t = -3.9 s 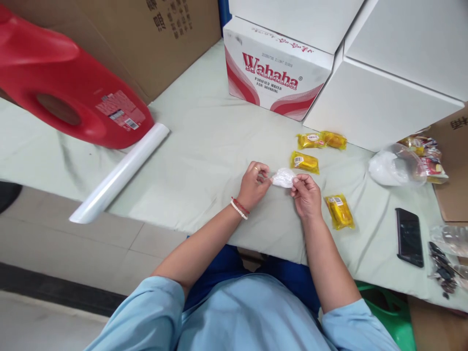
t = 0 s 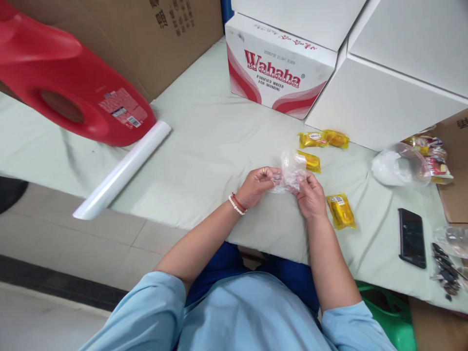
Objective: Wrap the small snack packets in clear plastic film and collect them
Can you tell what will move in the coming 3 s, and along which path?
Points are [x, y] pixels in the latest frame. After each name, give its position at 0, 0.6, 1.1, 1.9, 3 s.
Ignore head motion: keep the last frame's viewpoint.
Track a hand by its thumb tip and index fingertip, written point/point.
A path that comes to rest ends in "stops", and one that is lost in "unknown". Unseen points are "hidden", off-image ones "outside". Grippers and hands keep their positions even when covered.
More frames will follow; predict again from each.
piece of clear plastic film: [290, 172] [280, 174] [278, 175] [291, 172] [286, 195]
left hand: [281, 182]/[270, 181] [265, 162]/[262, 170] [272, 163]/[267, 172] [262, 157]/[262, 169] [251, 152]/[253, 161]
right hand: [299, 177]/[300, 175] [293, 180]/[295, 179] [282, 184]/[285, 180] [331, 173]/[335, 167] [306, 226]/[299, 217]

